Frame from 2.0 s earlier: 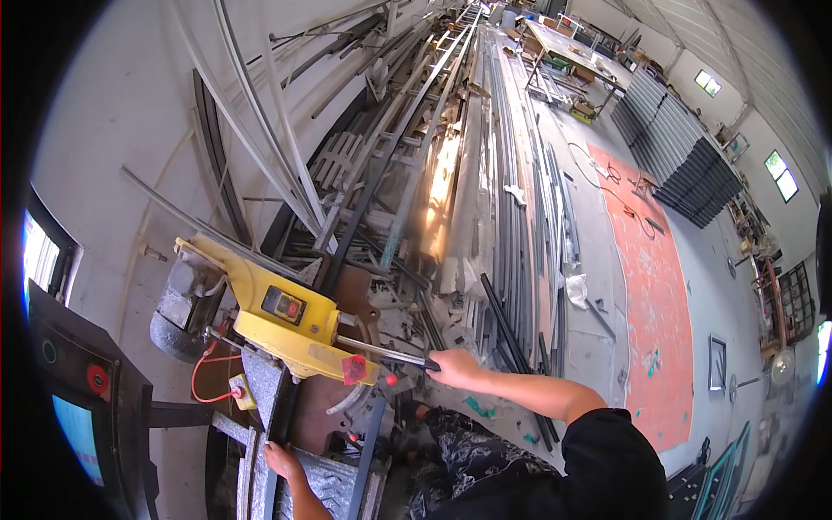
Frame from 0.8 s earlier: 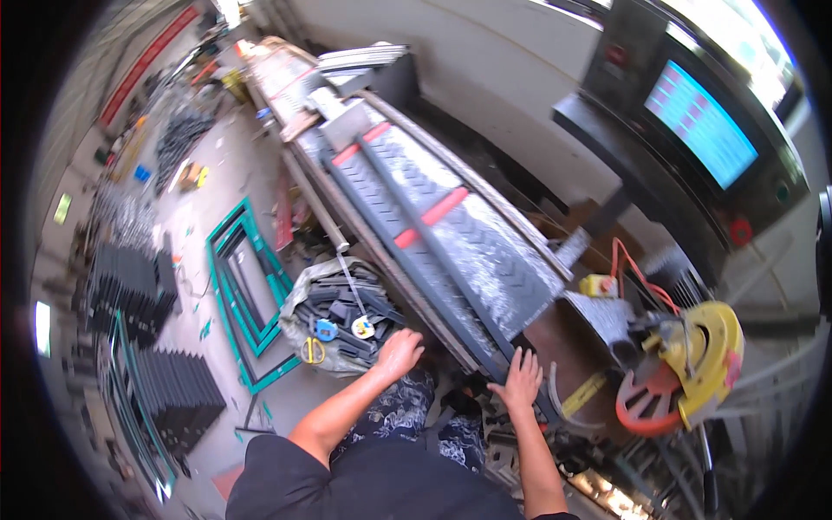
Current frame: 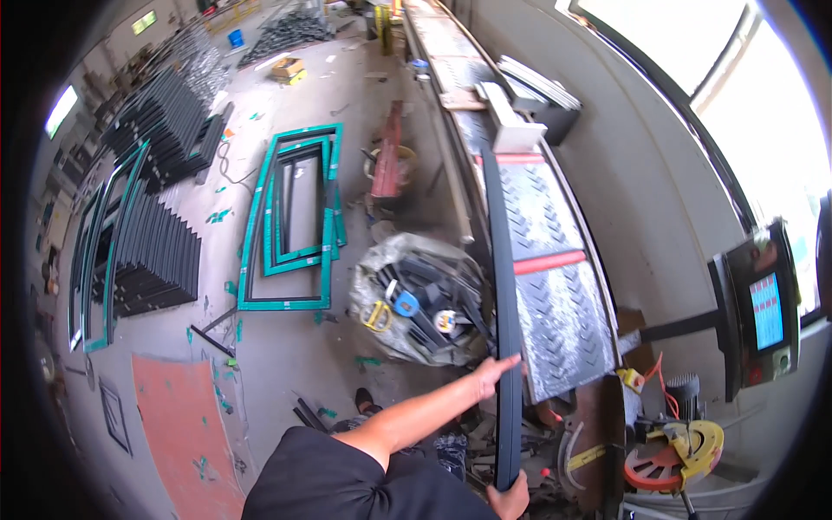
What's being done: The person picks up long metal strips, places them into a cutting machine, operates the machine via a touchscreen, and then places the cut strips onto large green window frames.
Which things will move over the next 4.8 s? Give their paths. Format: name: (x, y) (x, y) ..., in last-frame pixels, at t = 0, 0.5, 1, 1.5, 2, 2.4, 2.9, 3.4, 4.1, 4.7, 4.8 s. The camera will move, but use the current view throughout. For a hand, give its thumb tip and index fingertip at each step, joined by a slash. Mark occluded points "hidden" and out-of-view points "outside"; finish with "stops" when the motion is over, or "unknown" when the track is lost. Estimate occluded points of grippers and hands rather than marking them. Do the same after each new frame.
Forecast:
long dark metal strip: (508, 305) (335, 184) (203, 275) (155, 314) (143, 288) (142, 232) (148, 240) (102, 251) stops
long dark metal strip: (503, 305) (365, 186) (229, 277) (183, 319) (165, 340) (132, 398) (136, 499) (111, 477) (82, 404) (83, 299) (90, 287)
long dark metal strip: (501, 305) (361, 189) (230, 281) (183, 323) (165, 343) (135, 401) (139, 501) (113, 480) (83, 406) (69, 337) (61, 329)
left hand: (519, 358)/(522, 363) (364, 322)/(380, 308) (249, 307)/(257, 302) (187, 318)/(194, 314) (136, 318)/(140, 320) (94, 357)/(96, 359) (106, 469)/(109, 471) unknown
right hand: (490, 489)/(520, 469) (426, 411)/(447, 374) (338, 364)/(344, 337) (255, 349)/(257, 318) (200, 305)/(213, 297) (156, 250)/(161, 245) (136, 260)/(144, 253) (89, 292)/(91, 287) (72, 386)/(75, 382) (68, 344)/(71, 343) (71, 338)/(75, 340)

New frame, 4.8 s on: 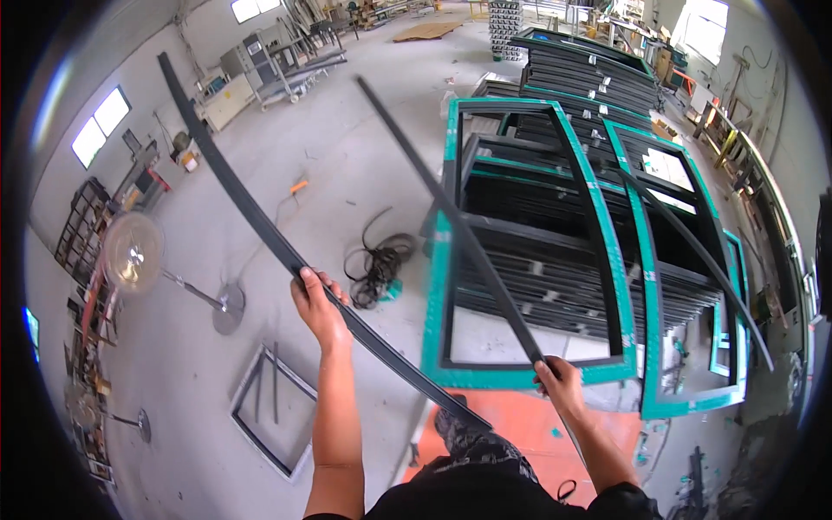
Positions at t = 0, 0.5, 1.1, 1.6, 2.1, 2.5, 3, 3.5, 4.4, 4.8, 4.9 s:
long dark metal strip: (462, 231) (488, 262) (470, 216) (468, 194) (476, 223) (475, 228) (475, 228) (464, 227) (462, 202) (459, 230) (457, 232)
long dark metal strip: (289, 257) (327, 145) (499, 188) (494, 187) (478, 178) (493, 182) (496, 184) (490, 187) (487, 197) (493, 185) (493, 181)
left hand: (304, 261)/(319, 270) (336, 161)/(332, 161) (469, 193)/(482, 180) (464, 190)/(473, 183) (464, 179)/(472, 176) (468, 178)/(473, 176) (467, 179)/(472, 176) (462, 181)/(467, 179) (461, 193)/(473, 187) (458, 175)/(465, 174) (458, 174)/(463, 173)
right hand: (538, 364)/(537, 368) (488, 322)/(498, 338) (471, 280)/(478, 300) (467, 259)/(473, 277) (465, 244)/(470, 264) (465, 245)/(470, 263) (463, 243)/(467, 261) (450, 243)/(453, 263) (447, 253)/(453, 273) (446, 238)/(451, 254) (444, 238)/(451, 253)

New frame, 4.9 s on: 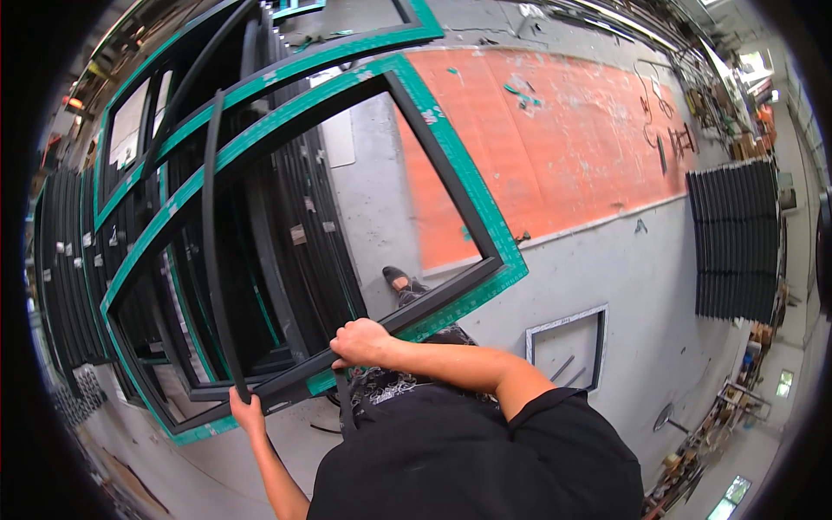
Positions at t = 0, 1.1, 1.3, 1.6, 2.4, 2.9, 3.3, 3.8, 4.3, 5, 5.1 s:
long dark metal strip: (322, 360) (345, 365) (339, 361) (332, 363) (302, 371) stops
long dark metal strip: (227, 351) (210, 368) (227, 359) (193, 335) (109, 242) (120, 204) (182, 104) (231, 195) (207, 220) (240, 217) (243, 198)
left hand: (250, 397)/(244, 392) (242, 416)/(230, 407) (251, 403)/(239, 396) (223, 383)/(214, 384) (96, 258)/(113, 229) (133, 198)/(139, 179) (198, 90)/(174, 89) (198, 226)/(187, 215) (175, 260)/(169, 249) (169, 283)/(161, 268) (178, 259)/(164, 236)
right hand: (340, 369)/(349, 350) (377, 361)/(387, 340) (385, 352)/(396, 333) (384, 350)/(391, 328) (362, 256)/(357, 261) (351, 164)/(340, 178) (381, 58)/(364, 62) (476, 69)/(458, 78) (366, 112)/(355, 116) (346, 152)/(342, 156) (346, 137)/(340, 142)

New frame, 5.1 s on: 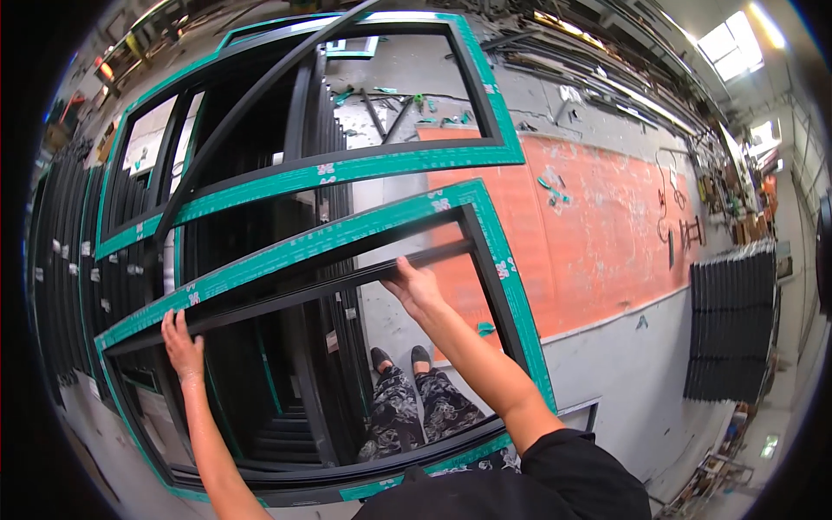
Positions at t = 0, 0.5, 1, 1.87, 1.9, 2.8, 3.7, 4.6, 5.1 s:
long dark metal strip: (331, 473) (331, 473) (331, 473) (379, 454) (380, 452) (502, 382) (736, 143) outside outside
long dark metal strip: (279, 302) (297, 300) (304, 341) (374, 424) (376, 425) (620, 348) outside (508, 10) outside
left hand: (195, 339)/(180, 313) (280, 314)/(272, 248) (289, 293)/(266, 252) (365, 445)/(345, 430) (365, 446)/(345, 430) (625, 353)/(635, 341) unknown
right hand: (401, 258)/(393, 260) (387, 261)/(384, 270) (396, 305)/(391, 316) (441, 440)/(445, 426) (440, 436)/(445, 424) (594, 432)/(599, 422) (685, 218)/(684, 215) (600, 65)/(606, 74) (553, 23)/(559, 29)

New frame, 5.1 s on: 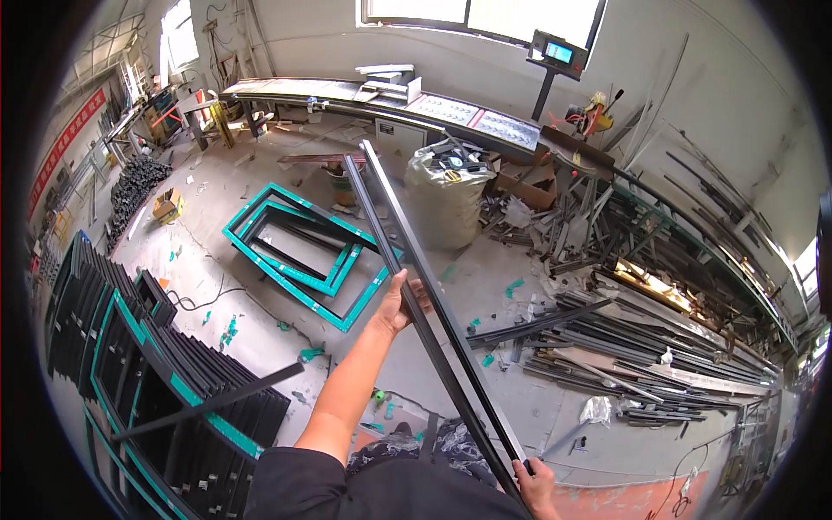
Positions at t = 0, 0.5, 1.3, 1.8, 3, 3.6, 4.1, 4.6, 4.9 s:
long dark metal strip: (439, 305) (462, 211) (496, 154) (508, 139) (517, 133) (498, 137) stops
long dark metal strip: (419, 318) (454, 213) (495, 154) (507, 140) (516, 133) (498, 138) stops
left hand: (405, 269)/(427, 284) (433, 176)/(453, 190) (482, 126)/(488, 138) (522, 151)/(523, 153) (505, 137)/(507, 136) (503, 141)/(502, 140) stops
right hand: (516, 463)/(521, 471) (551, 346)/(559, 349) (555, 252)/(558, 253) (569, 183)/(573, 182) (544, 142)/(544, 143) (566, 75)/(567, 68) (556, 68)/(555, 61) (568, 73)/(567, 66) (555, 67)/(553, 60)

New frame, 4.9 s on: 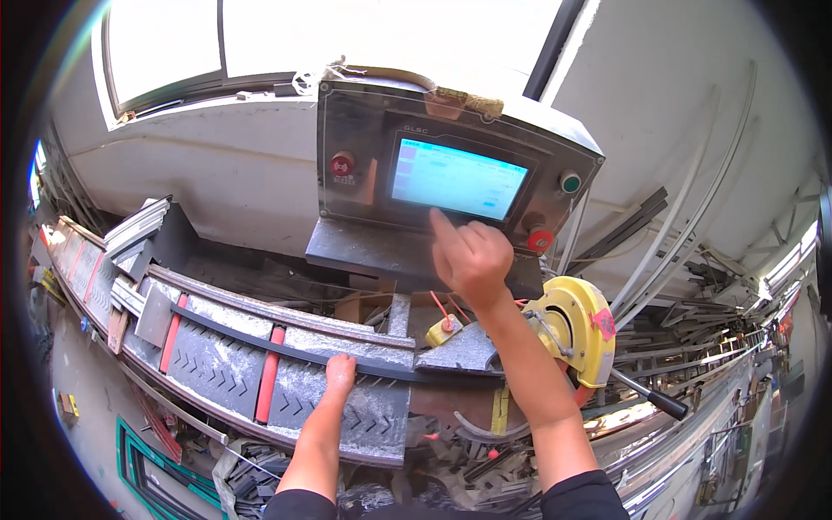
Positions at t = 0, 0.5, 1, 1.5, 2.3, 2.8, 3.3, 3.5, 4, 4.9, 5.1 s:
yellow chop saw head with lever handle: (577, 331) (577, 331) (577, 331) (577, 331) (577, 331) (577, 331) (577, 331) (577, 331) (577, 331) (549, 378) (541, 387)
long dark metal strip: (334, 363) (332, 363) (333, 364) (332, 363) (337, 363) (337, 364) (321, 360) (334, 360) (354, 365) stops
long dark metal strip: (334, 365) (332, 366) (333, 367) (332, 366) (337, 366) (337, 367) (322, 362) (334, 363) (353, 368) stops
left hand: (353, 370)/(351, 367) (354, 372)/(350, 369) (353, 371)/(351, 368) (354, 372)/(350, 368) (353, 375)/(349, 368) (372, 381)/(368, 371) (390, 372)/(389, 370) (388, 371)/(386, 371) (379, 375)/(379, 369) stops
right hand: (446, 236)/(438, 208) (439, 226)/(430, 193) (436, 223)/(430, 181) (451, 226)/(450, 201) (487, 245)/(482, 219) (486, 249)/(482, 227) (505, 243)/(493, 227) (503, 243)/(494, 230) (690, 368)/(703, 341) (569, 489)/(581, 476) (553, 493)/(562, 488)

